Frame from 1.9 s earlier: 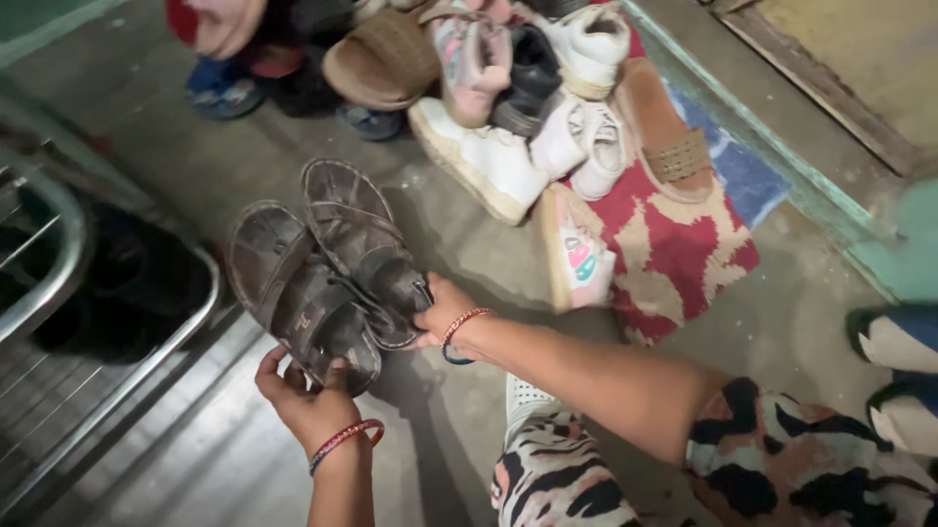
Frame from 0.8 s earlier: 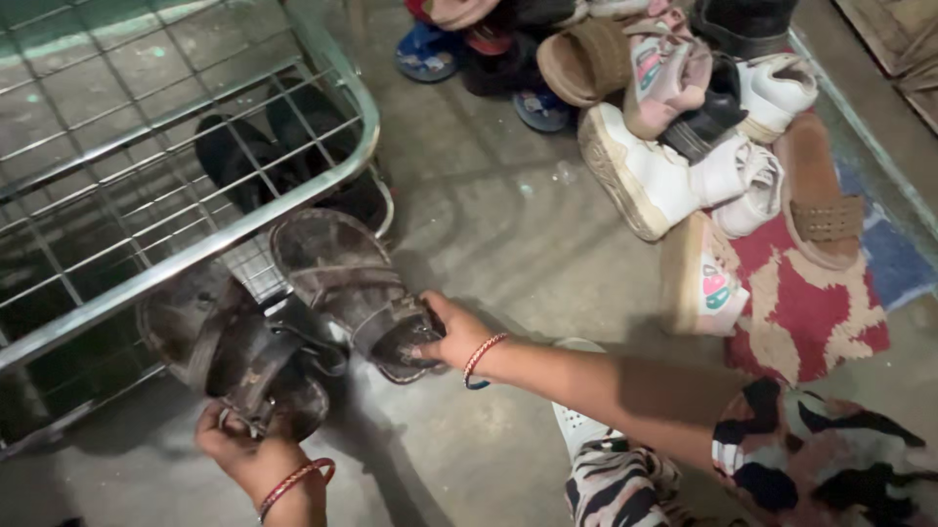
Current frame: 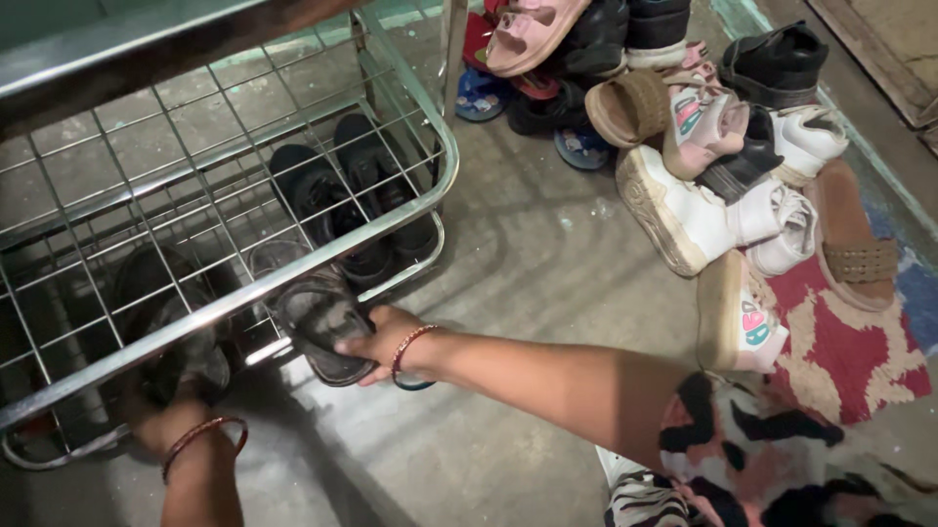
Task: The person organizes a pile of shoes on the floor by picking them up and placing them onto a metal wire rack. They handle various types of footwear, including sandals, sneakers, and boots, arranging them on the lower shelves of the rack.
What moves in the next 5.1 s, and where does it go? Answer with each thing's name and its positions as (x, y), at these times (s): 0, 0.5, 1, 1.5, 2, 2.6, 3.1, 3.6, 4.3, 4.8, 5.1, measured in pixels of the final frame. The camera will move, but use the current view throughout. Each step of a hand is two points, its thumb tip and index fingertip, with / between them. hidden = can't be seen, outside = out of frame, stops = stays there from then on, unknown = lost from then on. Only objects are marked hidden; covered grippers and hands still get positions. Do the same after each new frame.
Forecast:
dark brown leather sandal: (169, 322) (184, 301) (209, 293) (197, 264) (191, 266) (204, 262) (205, 280) (238, 278) hidden hidden hidden
dark brown leather sandal: (311, 307) (307, 282) (278, 265) (266, 238) (260, 237) (269, 235) (272, 247) (299, 252) hidden hidden hidden
left hand: (192, 374)/(146, 361) (251, 359)/(145, 340) (286, 351)/(180, 331) (279, 333)/(182, 288) (279, 321)/(190, 293) (330, 326)/(261, 295) (334, 333)/(263, 293) (494, 295)/(452, 246) (635, 260)/(619, 201) (715, 265)/(715, 203) (699, 266)/(713, 217)
right hand: (340, 348)/(344, 335) (352, 356)/(334, 273) (322, 306)/(312, 290) (339, 299)/(312, 280) (334, 319)/(293, 294) (359, 309)/(319, 283) (389, 316)/(346, 299) (513, 294)/(483, 256) (677, 248)/(665, 203) (745, 239)/(743, 191) (754, 229)/(755, 192)

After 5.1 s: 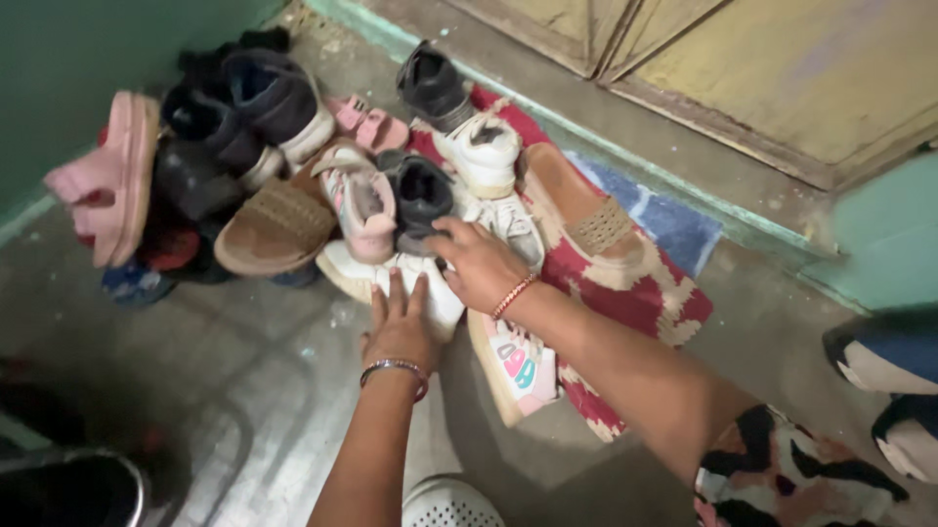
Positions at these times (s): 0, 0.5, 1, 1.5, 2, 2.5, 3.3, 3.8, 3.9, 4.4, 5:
pink and white child's sneaker: (513, 366) (513, 366) (513, 366) (513, 366) (516, 335) (507, 357) (331, 403) (318, 398) (318, 400) (318, 395) (301, 376)
left hand: (430, 332)/(420, 273) (433, 323)/(423, 274) (475, 344)/(460, 289) (495, 352)/(499, 308) (554, 395)/(551, 337) (538, 382)/(536, 361) (317, 408)/(321, 375) (368, 410)/(342, 380) (363, 413)/(339, 378) (363, 388)/(332, 357) (414, 357)/(404, 325)
right hand: (449, 275)/(427, 243) (436, 255)/(415, 199) (504, 272)/(492, 235) (526, 294)/(517, 259) (537, 285)/(521, 255) (544, 261)/(537, 231) (410, 341)/(399, 322) (405, 356)/(391, 343) (403, 357)/(390, 342) (407, 347)/(393, 335) (450, 298)/(432, 291)

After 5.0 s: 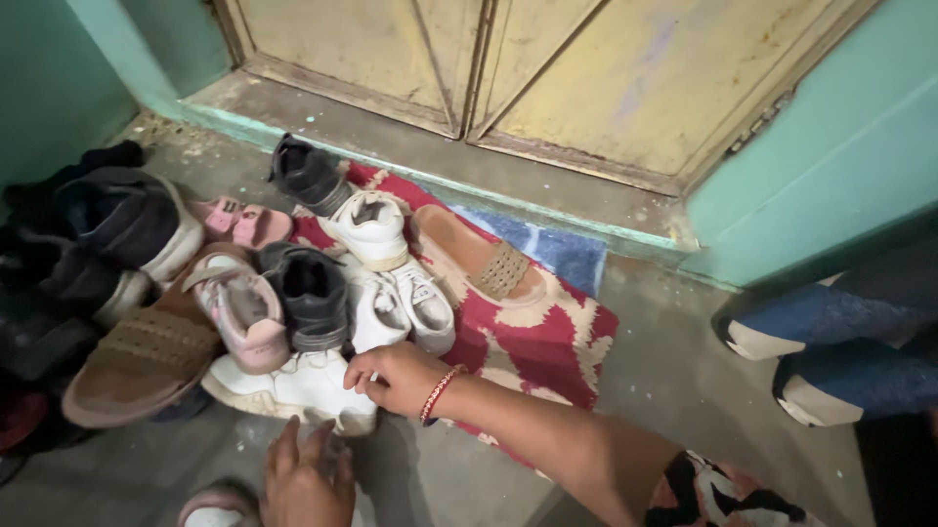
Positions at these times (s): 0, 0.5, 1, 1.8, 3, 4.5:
pink and white child's sneaker: (223, 512) (223, 512) (223, 512) (223, 512) outside outside
pink and white child's sneaker: (242, 309) (242, 309) (242, 309) (242, 309) (270, 338) (254, 497)
left hand: (347, 455)/(330, 423) (380, 415)/(369, 373) (403, 391)/(386, 330) (284, 387)/(229, 325) outside outside
right hand: (369, 386)/(349, 384) (404, 314)/(399, 280) (450, 347)/(426, 319) (335, 367)/(302, 335) (288, 394)/(263, 373) outside

